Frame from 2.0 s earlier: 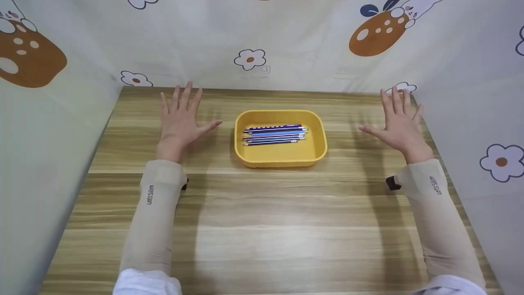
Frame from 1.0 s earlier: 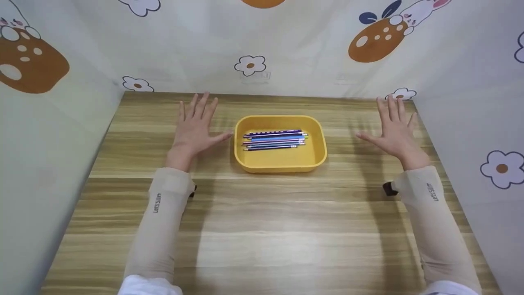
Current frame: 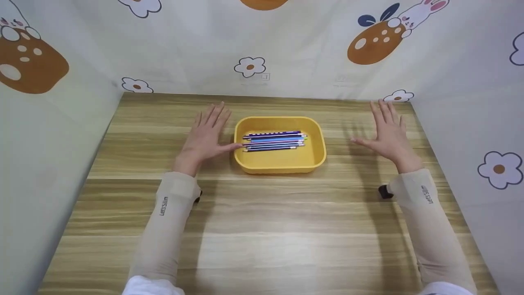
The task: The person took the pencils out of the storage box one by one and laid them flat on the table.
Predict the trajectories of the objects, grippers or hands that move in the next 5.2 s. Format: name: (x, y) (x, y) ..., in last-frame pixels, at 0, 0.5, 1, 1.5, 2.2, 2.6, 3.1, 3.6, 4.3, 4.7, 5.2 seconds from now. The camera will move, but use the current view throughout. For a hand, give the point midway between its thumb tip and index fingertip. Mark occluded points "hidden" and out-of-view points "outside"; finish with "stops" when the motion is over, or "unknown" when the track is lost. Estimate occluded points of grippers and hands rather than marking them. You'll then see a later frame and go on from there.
left hand: (233, 129) (239, 136) (244, 142) unknown
right hand: (359, 122) (357, 124) (354, 126) (350, 126) (340, 127) (334, 129) (325, 130) (313, 133) (292, 139) (284, 143) (276, 149)

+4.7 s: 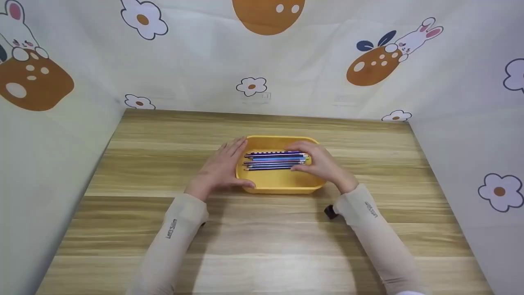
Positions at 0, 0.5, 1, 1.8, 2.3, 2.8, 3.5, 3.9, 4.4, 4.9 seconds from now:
dark blue striped pencil: (271, 169) (271, 169) (271, 169) (271, 169) (272, 170) (272, 169) (275, 165) (279, 158) (286, 155) (297, 154)
right hand: (285, 161) (276, 168) (273, 172) (274, 172) (274, 173) (275, 172) (279, 168) (284, 163) (290, 160) (302, 160)

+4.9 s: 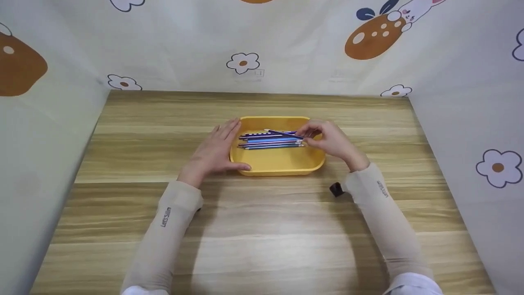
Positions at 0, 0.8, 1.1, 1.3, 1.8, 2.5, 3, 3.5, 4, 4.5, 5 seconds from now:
dark blue striped pencil: (292, 135) (320, 135) (330, 134) (337, 134) (347, 136) (357, 143) (364, 150) (363, 160) stops
right hand: (298, 141) (325, 139) (334, 139) (340, 139) (350, 141) (361, 147) (367, 155) (367, 164) (365, 164) stops

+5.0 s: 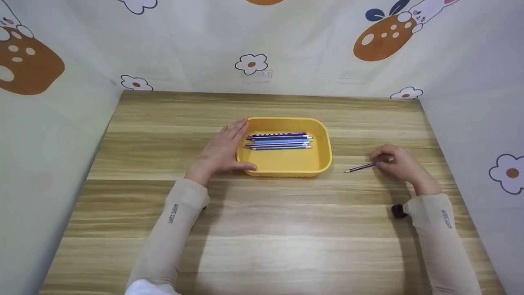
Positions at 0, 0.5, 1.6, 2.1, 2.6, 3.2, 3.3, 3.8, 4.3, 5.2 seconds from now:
right hand: (370, 163) (365, 159) (340, 152) (325, 150) (310, 150) (296, 150) (294, 150) (286, 151) (283, 151) (283, 155)

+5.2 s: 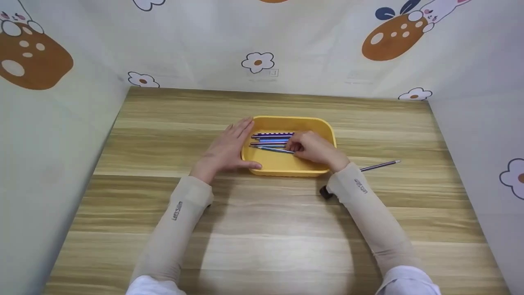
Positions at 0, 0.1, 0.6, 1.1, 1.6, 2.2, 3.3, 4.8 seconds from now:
light blue pencil: (284, 151) (284, 152) (284, 152) (286, 149) (290, 148) (303, 147) (367, 150) (366, 156)
right hand: (287, 154) (287, 154) (287, 154) (289, 152) (293, 150) (308, 149) (370, 154) (369, 157)

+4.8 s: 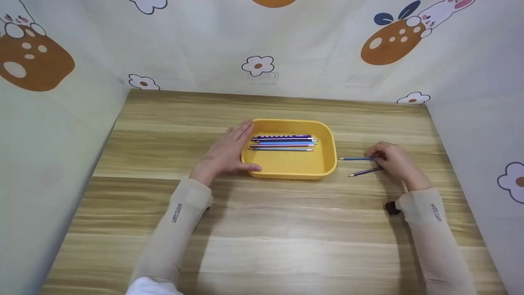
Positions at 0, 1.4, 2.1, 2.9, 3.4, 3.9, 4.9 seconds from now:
right hand: (368, 160) (360, 154) (351, 153) (339, 153) (330, 153) (321, 150) (290, 153)

